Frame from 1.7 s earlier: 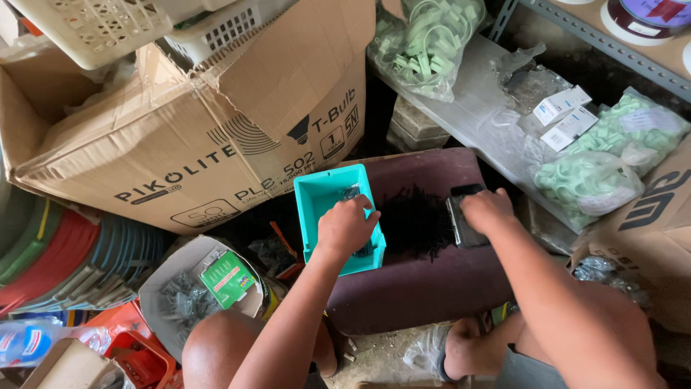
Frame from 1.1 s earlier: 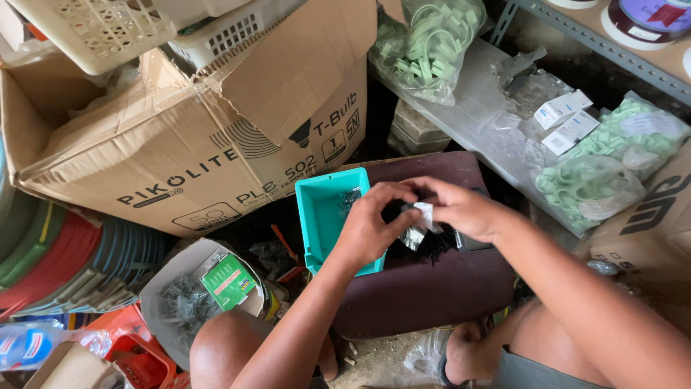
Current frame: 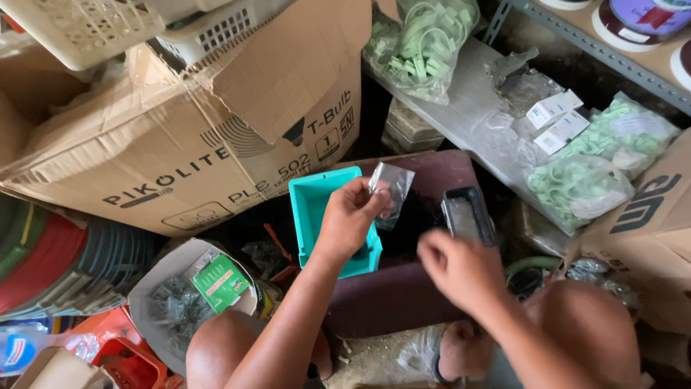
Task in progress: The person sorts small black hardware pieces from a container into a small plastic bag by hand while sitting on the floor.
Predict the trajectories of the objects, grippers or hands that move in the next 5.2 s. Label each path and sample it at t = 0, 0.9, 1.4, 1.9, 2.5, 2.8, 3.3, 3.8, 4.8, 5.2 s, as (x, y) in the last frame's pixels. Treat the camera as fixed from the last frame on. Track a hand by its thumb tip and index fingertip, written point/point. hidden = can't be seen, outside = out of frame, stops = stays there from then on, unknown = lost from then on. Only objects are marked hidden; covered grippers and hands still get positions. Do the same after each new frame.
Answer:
small clear plastic bag: (390, 192) (396, 204) (396, 200) (403, 205) (405, 201) (400, 200) (400, 198) (401, 180) (388, 174) (387, 172)
small black screw: hidden hidden hidden (432, 159) (422, 169) hidden hidden hidden hidden hidden
left hand: (388, 194)/(389, 191) (391, 193)/(398, 197) (391, 189)/(400, 198) (399, 195)/(405, 199) (401, 198)/(403, 195) (401, 195)/(401, 192) (401, 198)/(402, 188) (384, 177)/(400, 165) (365, 171)/(377, 163) (364, 170)/(377, 161)
right hand: (423, 249)/(425, 246) (417, 218)/(418, 222) (415, 194)/(407, 178) (435, 168)/(433, 158) (421, 177)/(421, 163) (412, 191)/(413, 184) (417, 181)/(416, 177) (419, 182)/(422, 169) (411, 227)/(413, 227) (408, 225)/(405, 223)

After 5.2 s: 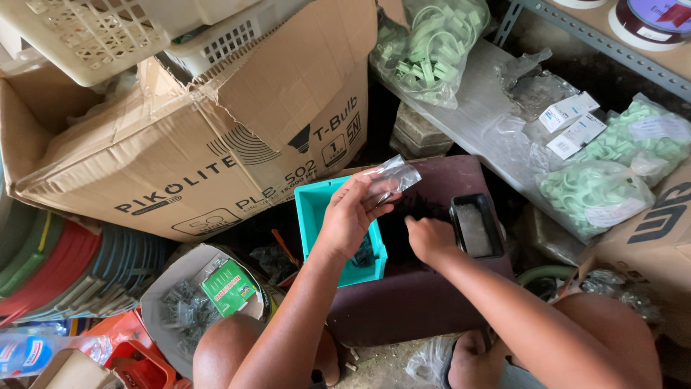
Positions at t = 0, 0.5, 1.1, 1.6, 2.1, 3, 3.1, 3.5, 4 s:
small black screw: hidden hidden hidden hidden hidden hidden hidden (407, 164) (409, 179)
left hand: (367, 179)/(380, 170) (359, 179)/(372, 172) (381, 185)/(393, 180) (378, 186)/(392, 181) (370, 183)/(384, 178) (361, 178)/(375, 172) (361, 178)/(374, 171) (359, 179)/(372, 172) (375, 185)/(390, 182)
right hand: (415, 232)/(412, 230) (427, 175)/(423, 166) (415, 189)/(410, 179) (417, 196)/(414, 187) (416, 188)/(415, 184) (406, 225)/(406, 224) (401, 222)/(402, 216) (416, 170)/(415, 160) (417, 188)/(412, 181)

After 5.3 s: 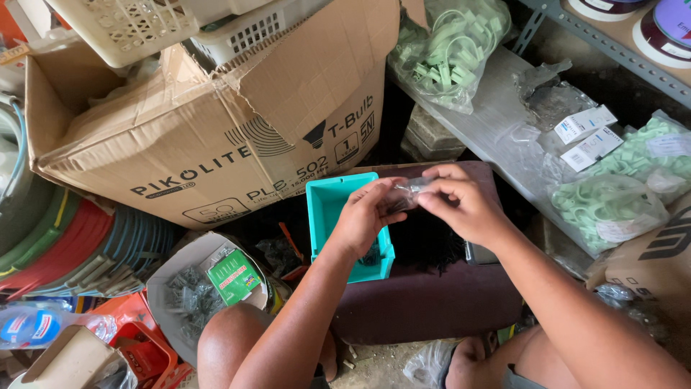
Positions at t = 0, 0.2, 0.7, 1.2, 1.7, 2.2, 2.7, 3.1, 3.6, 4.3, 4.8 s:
small clear plastic bag: (405, 194) (400, 185) (399, 185) (396, 183) (402, 187) (402, 196) (407, 192) (403, 189) (397, 183) stops
left hand: (388, 184)/(403, 178) (376, 175)/(392, 169) (377, 175)/(392, 171) (374, 173)/(390, 168) (379, 176)/(394, 170) (387, 182)/(401, 176) (388, 181)/(402, 176) (384, 179)/(398, 174) (375, 173)/(390, 168) stops
right hand: (421, 200)/(422, 198) (450, 167)/(442, 171) (416, 237)/(416, 239) (416, 219)/(412, 219) (447, 173)/(448, 162) (411, 205)/(402, 188) (421, 202)/(421, 190) (422, 197)/(422, 192) (415, 214)/(417, 220) (413, 228)/(407, 224) (409, 215)/(410, 215)

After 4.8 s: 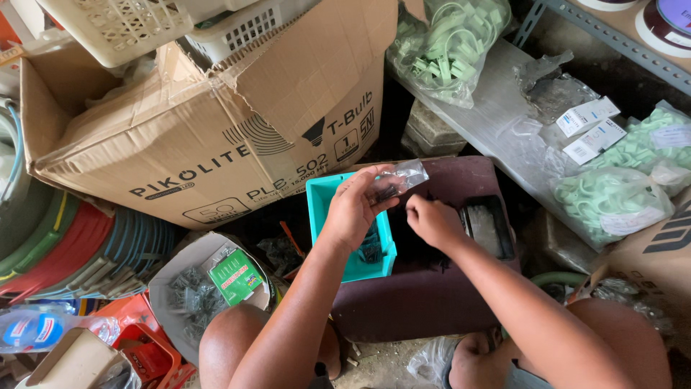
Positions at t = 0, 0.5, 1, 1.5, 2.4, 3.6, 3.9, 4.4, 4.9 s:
small black screw: hidden hidden (444, 160) (425, 176) hidden hidden hidden hidden hidden
left hand: (374, 170)/(390, 164) (376, 172)/(393, 165) (385, 175)/(400, 169) (389, 178)/(406, 172) (387, 176)/(404, 170) (373, 172)/(392, 166) (373, 172)/(391, 165) (371, 172)/(388, 166) (384, 176)/(402, 171)
right hand: (410, 211)/(411, 212) (421, 177)/(421, 171) (455, 163)/(456, 157) (436, 178)/(427, 174) (432, 196)/(431, 183) (411, 261)/(418, 268) (414, 257)/(416, 261) (418, 201)/(413, 194) (445, 175)/(441, 165)

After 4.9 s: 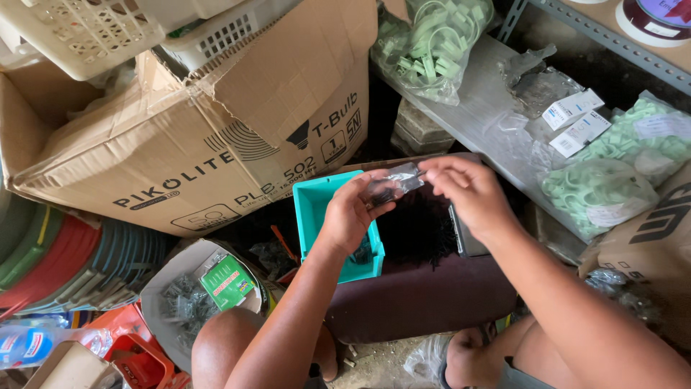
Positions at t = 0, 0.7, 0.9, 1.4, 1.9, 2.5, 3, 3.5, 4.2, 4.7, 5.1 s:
small clear plastic bag: (394, 184) (394, 191) (394, 189) (386, 183) (385, 182) (387, 180) (386, 181) (394, 186) (392, 193) (396, 191) (381, 179)
small black screw: hidden hidden hidden hidden hidden hidden (424, 158) (415, 173) hidden hidden hidden
left hand: (367, 177)/(386, 170) (373, 182)/(391, 177) (374, 181)/(391, 175) (362, 175)/(376, 169) (360, 175)/(377, 169) (359, 174)/(378, 167) (357, 173)/(377, 167) (367, 178)/(388, 171) (371, 181)/(391, 178) (372, 180)/(392, 177) (353, 171)/(375, 166)
right hand: (427, 174)/(423, 163) (411, 198)/(407, 188) (408, 206)/(402, 190) (423, 178)/(424, 172) (415, 212)/(419, 219) (406, 219)/(406, 218) (435, 161)/(435, 147) (424, 175)/(422, 166) (398, 202)/(385, 186) (406, 202)/(402, 191) (420, 184)/(419, 183)

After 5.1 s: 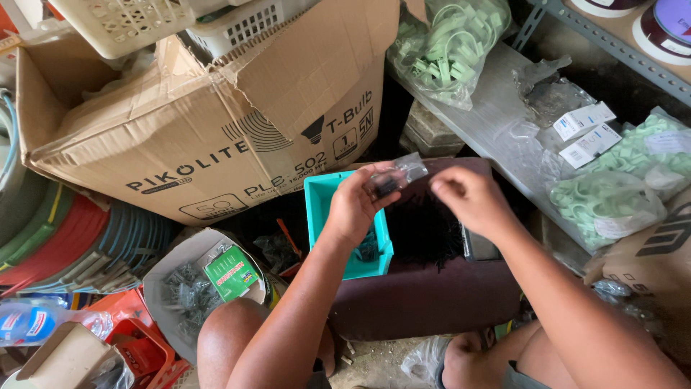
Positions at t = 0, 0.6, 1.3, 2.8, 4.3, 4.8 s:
small clear plastic bag: (397, 176) (401, 178) (401, 175) (409, 191) (401, 178) (402, 176)
left hand: (370, 167)/(392, 163) (374, 170)/(395, 165) (371, 167)/(394, 162) (391, 178)/(410, 176) (374, 169)/(391, 163) (374, 168)/(392, 162)
right hand: (436, 184)/(433, 183) (416, 228)/(415, 223) (422, 181)/(425, 172) (413, 204)/(404, 183) (409, 237)/(407, 234) (406, 223)/(401, 215)

